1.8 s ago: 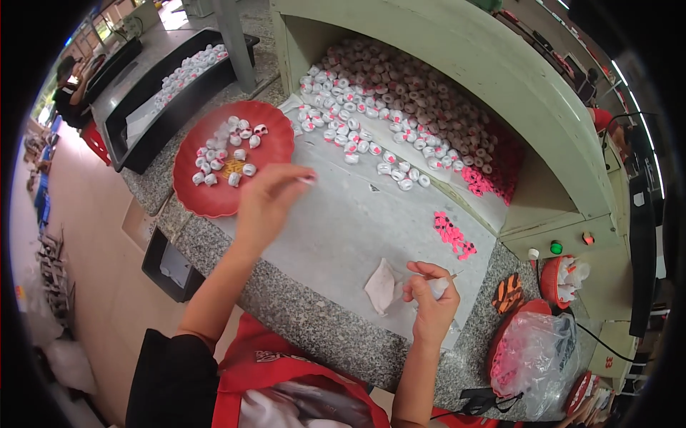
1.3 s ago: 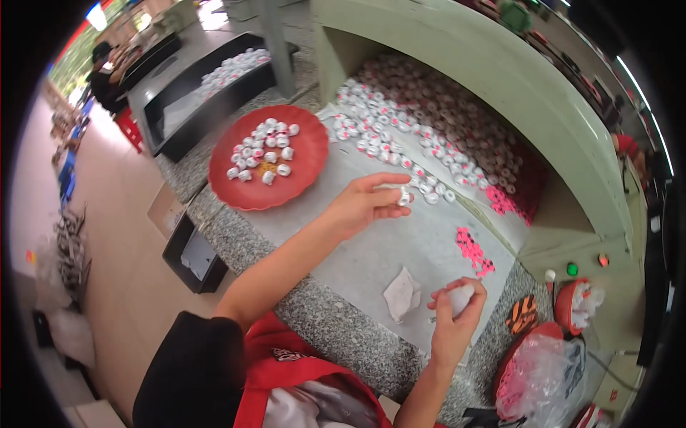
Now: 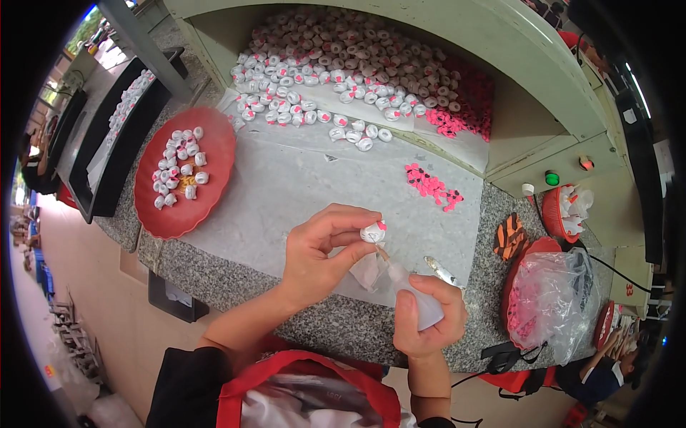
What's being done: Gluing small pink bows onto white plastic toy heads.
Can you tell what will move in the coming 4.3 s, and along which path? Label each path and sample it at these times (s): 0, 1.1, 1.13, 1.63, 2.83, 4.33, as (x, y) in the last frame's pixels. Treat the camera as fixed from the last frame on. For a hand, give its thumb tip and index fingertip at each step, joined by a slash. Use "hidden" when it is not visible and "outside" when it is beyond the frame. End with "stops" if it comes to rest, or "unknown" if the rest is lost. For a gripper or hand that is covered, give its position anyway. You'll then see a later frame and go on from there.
translucent glue bottle: (420, 305) (428, 304) (429, 304) (461, 206) (432, 270) (419, 242)
white plastic toy head: (373, 231) (370, 228) (372, 228) (383, 241) (390, 245) (381, 233)
left hand: (366, 245)/(373, 217) (364, 244)/(367, 211) (364, 244)/(367, 211) (376, 255)/(384, 227) (379, 255)/(390, 233) (375, 236)/(378, 226)
right hand: (402, 289)/(423, 277) (412, 287)/(428, 276) (412, 287)/(426, 276) (446, 205)/(454, 200) (397, 259)/(409, 245) (384, 236)/(389, 229)

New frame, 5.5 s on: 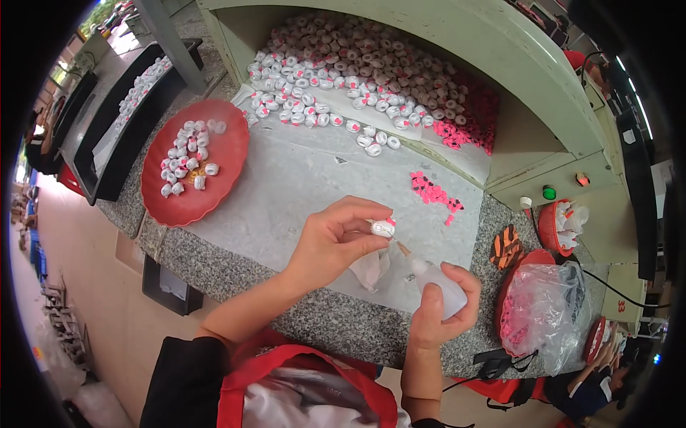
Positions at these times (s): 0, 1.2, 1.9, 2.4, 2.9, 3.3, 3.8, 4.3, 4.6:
translucent glue bottle: (439, 289) (429, 296) (433, 299) (470, 231) (427, 267) (427, 273) (428, 263) (433, 262) (425, 255)
white plastic toy head: (383, 228) (380, 230) (379, 228) (390, 242) (394, 241) (395, 244) (391, 243) (398, 249) (387, 236)
small pink bow: (449, 219) (449, 219) (449, 219) (449, 220) (395, 248) (396, 254) (393, 248) hidden hidden
left hand: (379, 240)/(386, 210) (374, 240)/(380, 216) (375, 241)/(378, 214) (386, 254)/(391, 230) (386, 251)/(394, 230) (384, 255)/(394, 233) (385, 245)/(396, 230) (384, 258)/(390, 240) (376, 243)/(382, 230)
right hand: (431, 284)/(449, 264) (415, 284)/(432, 272) (418, 284)/(434, 274) (460, 223)/(465, 220) (402, 252)/(407, 248) (398, 259)/(407, 247) (396, 258)/(404, 246) (400, 257)/(408, 243) (393, 243)/(399, 236)

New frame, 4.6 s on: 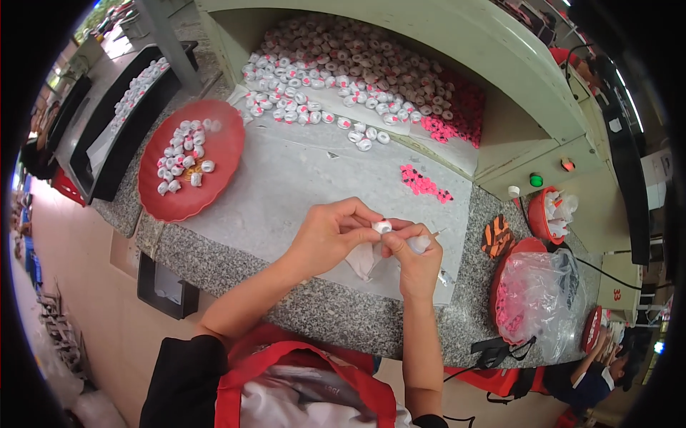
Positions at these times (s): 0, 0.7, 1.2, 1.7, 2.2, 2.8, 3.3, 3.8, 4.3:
translucent glue bottle: (419, 244) (428, 247) (448, 234) (448, 242) (450, 276) (427, 287) stops
white plastic toy head: (382, 227) (210, 112) stops
white plastic toy head: (363, 144) (369, 146) (372, 147) (379, 199) (381, 212) (379, 224) stops
left hand: (370, 233)/(376, 221) (376, 169)/(374, 156) (372, 156)/(372, 141) (370, 197)/(382, 187) (375, 223)/(381, 196) (379, 236)/(376, 212) (375, 234)/(378, 212) (373, 241)/(375, 213) (373, 240)/(375, 211)
right hand: (387, 232)/(393, 227) (409, 243)/(426, 226) (435, 234)/(452, 219) (438, 244)/(456, 224) (444, 268)/(461, 249) (409, 275)/(425, 263) (408, 276)/(425, 264) (411, 277)/(430, 264) (416, 277)/(424, 266)

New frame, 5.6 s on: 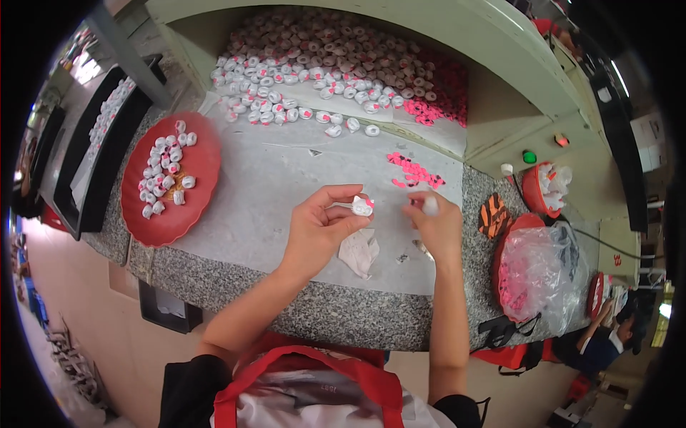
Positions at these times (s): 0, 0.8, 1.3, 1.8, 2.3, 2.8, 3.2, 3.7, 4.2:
translucent glue bottle: (430, 205) (422, 242) (416, 243) (412, 240) (414, 235) (408, 225) (407, 238) stops
white plastic toy head: (362, 207) (379, 224) (374, 225) (370, 212) (379, 224) (193, 178) (182, 160) stops
small pink bow: (411, 201) (384, 233) (383, 229) (374, 219) hidden hidden hidden hidden hidden
left hand: (362, 219)/(359, 192) (370, 233)/(380, 209) (369, 233)/(378, 211) (366, 218)/(370, 201) (372, 232)/(374, 218) (216, 180)/(212, 163) outside (437, 407)/outside outside
right hand: (408, 207)/(414, 199) (386, 233)/(395, 219) (384, 234)/(388, 221) (382, 230)/(388, 217) (380, 231)/(385, 220) (380, 216)/(381, 209) (381, 226)/(379, 221) (386, 218)/(381, 209) (388, 219)/(385, 211)

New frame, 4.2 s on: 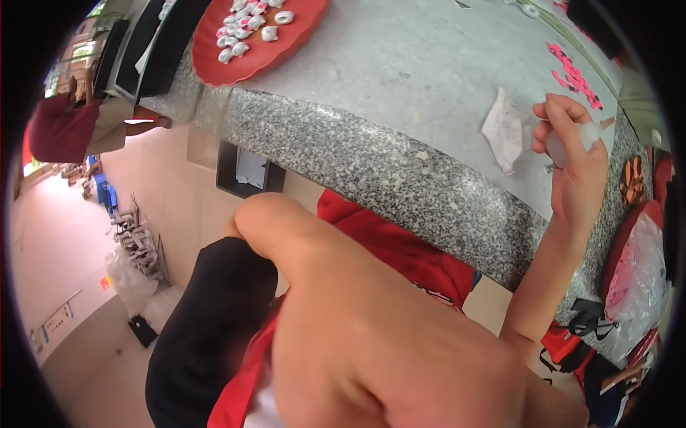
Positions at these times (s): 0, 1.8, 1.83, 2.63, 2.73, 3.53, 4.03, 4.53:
translucent glue bottle: (571, 140) (617, 176) (617, 180) (599, 205) (599, 204) (600, 208) (605, 208) (617, 172)
white plastic toy head: hidden (541, 94) (543, 93) (542, 89) (541, 88) (539, 87) (536, 84) (526, 77)
right hand: (555, 106)/(546, 98) (607, 162)/(616, 147) (610, 168)/(619, 153) (578, 176)/(606, 167) (578, 174)/(606, 166) (579, 177)/(610, 170) (584, 176)/(615, 168) (613, 164)/(611, 157)

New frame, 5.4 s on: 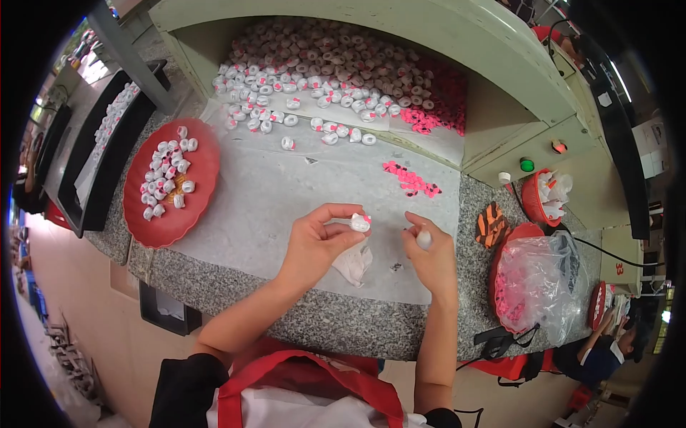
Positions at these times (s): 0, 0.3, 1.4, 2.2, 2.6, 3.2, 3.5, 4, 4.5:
translucent glue bottle: (423, 239) (418, 259) (424, 255) (400, 245) (413, 254) (401, 243) (389, 241) (439, 262) (413, 290)
white plastic toy head: (360, 223) (365, 227) (377, 243) (362, 228) (373, 240) (313, 190) (175, 212) stops
white plastic toy head: (287, 142) (287, 142) (287, 142) (287, 142) (287, 142) (287, 142) (279, 144) (359, 214) (355, 226)
small pink bow: hidden (376, 252) (380, 250) (368, 232) (375, 233) hidden hidden hidden hidden
left hand: (357, 235)/(357, 210) (359, 241)/(361, 215) (366, 254)/(376, 238) (357, 231)/(363, 218) (359, 237)/(366, 225) (307, 201)/(305, 186) (276, 146)/(275, 133) (359, 229)/(365, 198) (355, 239)/(350, 213)
right hand: (410, 229)/(416, 216) (378, 253)/(386, 243) (386, 252)/(400, 242) (373, 239)/(375, 234) (377, 250)/(385, 235) (372, 235)/(381, 229) (371, 243)/(384, 226) (432, 253)/(440, 233) (395, 276)/(411, 262)

